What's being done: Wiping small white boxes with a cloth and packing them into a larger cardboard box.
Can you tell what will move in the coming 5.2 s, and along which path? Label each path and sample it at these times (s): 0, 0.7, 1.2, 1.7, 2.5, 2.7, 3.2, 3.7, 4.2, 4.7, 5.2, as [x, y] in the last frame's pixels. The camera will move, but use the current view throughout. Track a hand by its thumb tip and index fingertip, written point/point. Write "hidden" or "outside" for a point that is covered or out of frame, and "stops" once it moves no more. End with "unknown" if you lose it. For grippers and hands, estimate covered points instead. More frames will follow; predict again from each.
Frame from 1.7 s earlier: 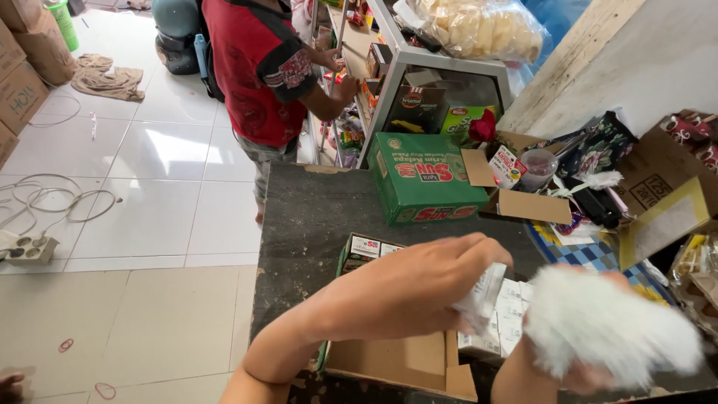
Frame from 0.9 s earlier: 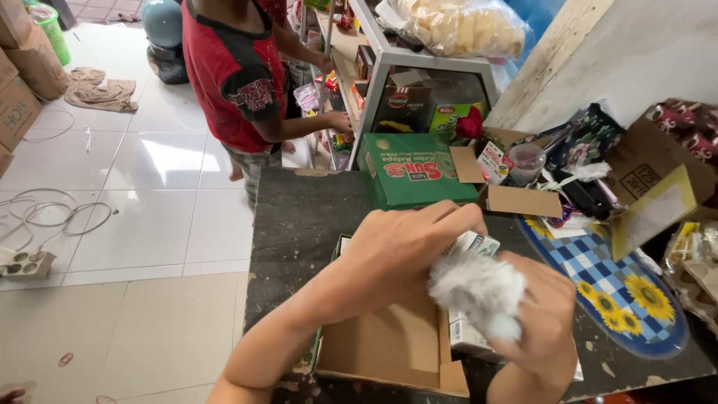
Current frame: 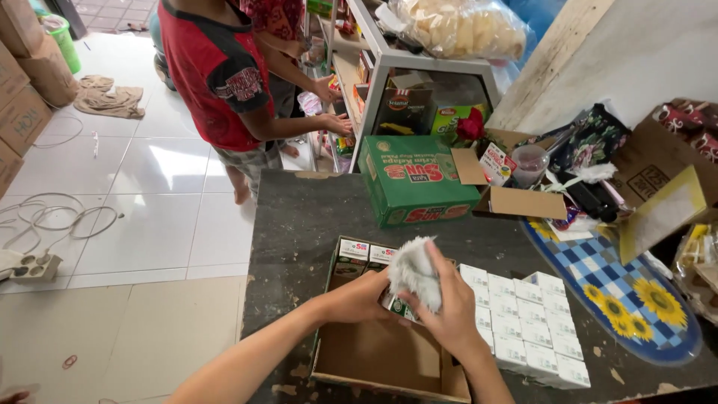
fluffy white cloth: [415, 275] [382, 289] [404, 274] [407, 267] [377, 274] [391, 265] [383, 280] [391, 267] [387, 280] [386, 280] [402, 274]
small white and green Sun Kara carton: [401, 305] [388, 286] [399, 298] [400, 294] [410, 263] [411, 262] [412, 261] [415, 264] [418, 266] [403, 279] [388, 292]
left hand: [408, 324]/[419, 284] [394, 298]/[393, 279] [395, 310]/[398, 275] [405, 313]/[397, 265] [391, 284]/[388, 261] [393, 286]/[385, 259] [395, 289]/[391, 256] [393, 285]/[390, 259] [393, 296]/[391, 263] [392, 302]/[396, 265] [401, 304]/[404, 259]
right hand: [398, 295]/[425, 247] [382, 293]/[386, 280] [408, 287]/[401, 278] [435, 286]/[405, 264] [385, 286]/[372, 282] [404, 275]/[389, 269] [395, 286]/[380, 287] [398, 279]/[387, 275] [394, 294]/[384, 286] [392, 292]/[384, 288] [398, 284]/[399, 276]

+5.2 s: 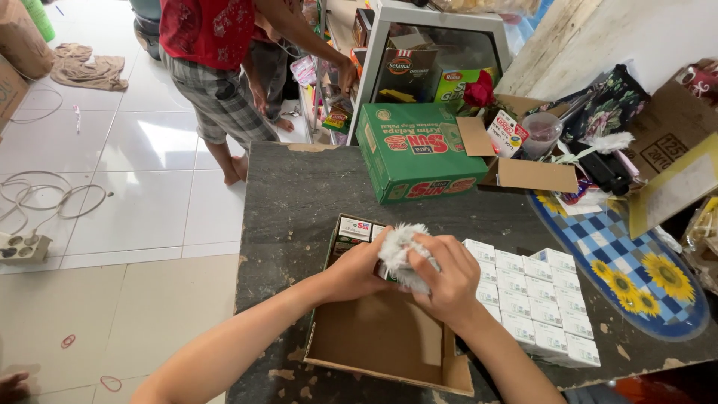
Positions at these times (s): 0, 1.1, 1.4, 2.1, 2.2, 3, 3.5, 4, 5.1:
fluffy white cloth: [406, 255] [403, 257] [406, 254] [383, 268] [398, 260] [395, 254] [381, 269] [383, 273] [399, 283]
small white and green Sun Kara carton: [389, 273] [384, 250] [384, 256] [416, 247] [385, 246] [405, 248] [418, 250] [419, 252] [409, 252]
left hand: [404, 285]/[406, 237] [391, 275]/[394, 239] [395, 276]/[394, 240] [399, 272]/[395, 245] [401, 271]/[392, 243] [396, 275]/[394, 241] [397, 267]/[389, 249] [399, 277]/[393, 251] [400, 279]/[397, 245]
right hand: [402, 266]/[402, 256] [401, 269]/[398, 262] [406, 265]/[406, 257] [371, 274]/[383, 270] [381, 284]/[397, 264] [391, 267]/[390, 256] [375, 286]/[382, 269] [395, 273]/[386, 272] [389, 289]/[398, 277]

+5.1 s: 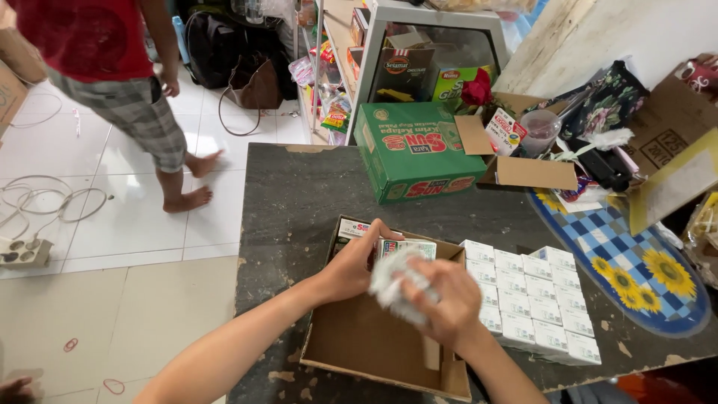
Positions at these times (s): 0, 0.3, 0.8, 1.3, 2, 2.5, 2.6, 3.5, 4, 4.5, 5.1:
fluffy white cloth: [398, 284] [387, 291] [425, 266] [426, 270] [440, 264] [409, 280] [404, 286] [436, 260] [418, 270] [392, 288] [410, 261]
small white and green Sun Kara carton: [408, 252] [408, 254] [390, 255] [392, 251] [396, 251] [400, 250] [402, 251] [397, 262] [391, 263] [410, 256] [389, 277]
left hand: [399, 280]/[396, 245] [395, 276]/[395, 244] [402, 280]/[393, 241] [400, 278]/[392, 238] [405, 276]/[393, 239] [399, 275]/[393, 239] [395, 277]/[394, 241] [408, 289]/[398, 246] [406, 290]/[401, 251] [399, 280]/[403, 247] [398, 294]/[397, 251]
right hand: [389, 290]/[397, 278] [384, 293]/[391, 289] [411, 281]/[421, 268] [414, 302]/[425, 274] [427, 285]/[438, 268] [403, 292]/[414, 278] [402, 296]/[409, 284] [427, 280]/[433, 266] [413, 285]/[420, 275] [390, 294]/[398, 284] [400, 280]/[409, 260]

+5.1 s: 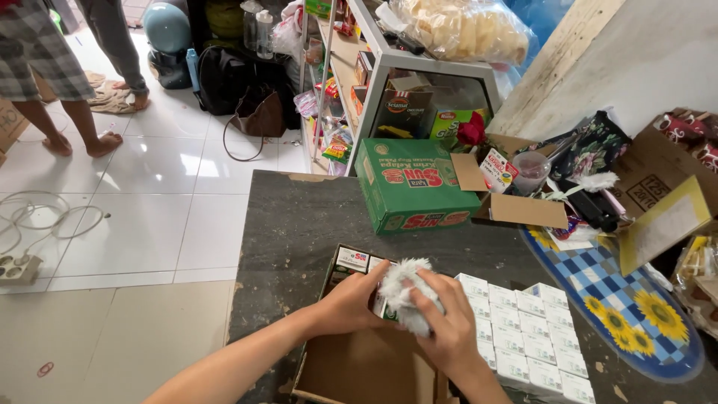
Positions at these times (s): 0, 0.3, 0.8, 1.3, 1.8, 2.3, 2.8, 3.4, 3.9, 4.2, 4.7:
fluffy white cloth: [406, 292] [390, 305] [407, 291] [397, 296] [383, 312] [382, 314] [399, 303] [405, 300] [387, 314] [410, 294] [387, 315]
small white and green Sun Kara carton: [385, 307] [385, 307] [385, 307] [400, 299] [416, 291] [417, 294] [400, 294] [379, 295] [418, 293] [381, 300] [418, 295]
right hand: [396, 311]/[405, 291] [388, 326]/[388, 305] [408, 309]/[405, 289] [398, 316]/[399, 296] [384, 333]/[378, 308] [383, 332]/[376, 310] [390, 324]/[394, 298] [393, 317]/[400, 292] [379, 333]/[385, 304] [403, 307]/[403, 283] [381, 330]/[385, 308]

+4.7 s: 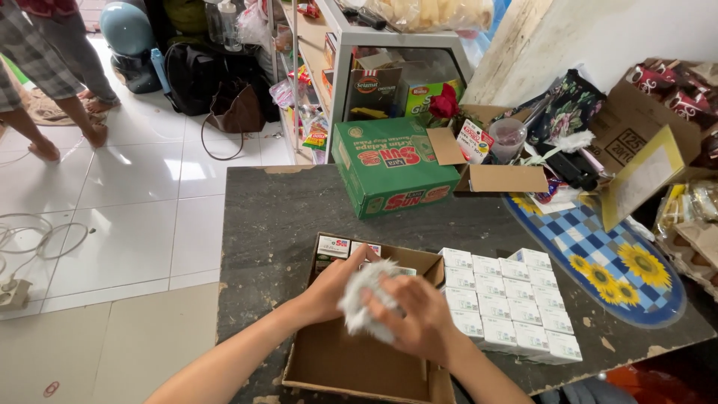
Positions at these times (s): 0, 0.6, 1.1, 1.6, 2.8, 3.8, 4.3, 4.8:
fluffy white cloth: [368, 299] [387, 281] [395, 279] [387, 289] [406, 295] [424, 275] [414, 276] [416, 276]
small white and green Sun Kara carton: [401, 275] [364, 281] [370, 285] [365, 278] [371, 276] [381, 286] [373, 291] [374, 292]
left hand: [377, 299]/[377, 268] [381, 303]/[376, 268] [381, 306]/[375, 268] [379, 306]/[377, 270] [375, 305]/[388, 258] [376, 290]/[377, 229] [368, 359]/outside [379, 401]/outside
right hand: [363, 314]/[365, 292] [384, 297]/[381, 275] [382, 293]/[387, 273] [373, 306]/[383, 287] [385, 315]/[396, 290] [395, 298]/[405, 251] [389, 298]/[395, 261] [392, 303]/[396, 266]

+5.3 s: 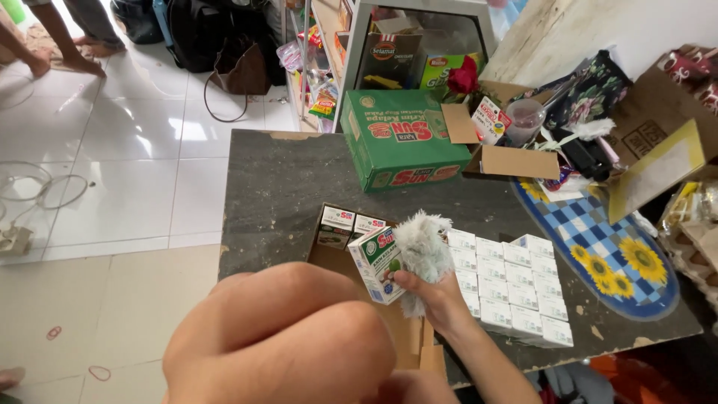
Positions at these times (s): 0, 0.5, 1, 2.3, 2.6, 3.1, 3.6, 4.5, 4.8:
fluffy white cloth: [425, 250] [427, 250] [424, 251] [424, 260] [406, 253] [387, 286] [403, 267] [402, 274] [403, 294]
small white and green Sun Kara carton: [379, 264] [380, 262] [379, 264] [389, 246] [386, 242] [399, 241] stops
left hand: [400, 374]/outside [376, 366]/outside [370, 363]/outside [394, 277]/[396, 213] [390, 277]/[395, 215] [391, 279]/[402, 220] [386, 285]/[406, 224] [397, 309]/[408, 231] [393, 284]/[407, 225]
right hand: [396, 275]/[405, 237] [400, 272]/[414, 231] [395, 274]/[407, 234] [418, 253]/[404, 255] [416, 265]/[412, 236] [406, 284]/[391, 278] [440, 282]/[418, 261] [418, 284]/[416, 271] [398, 313]/[395, 298]

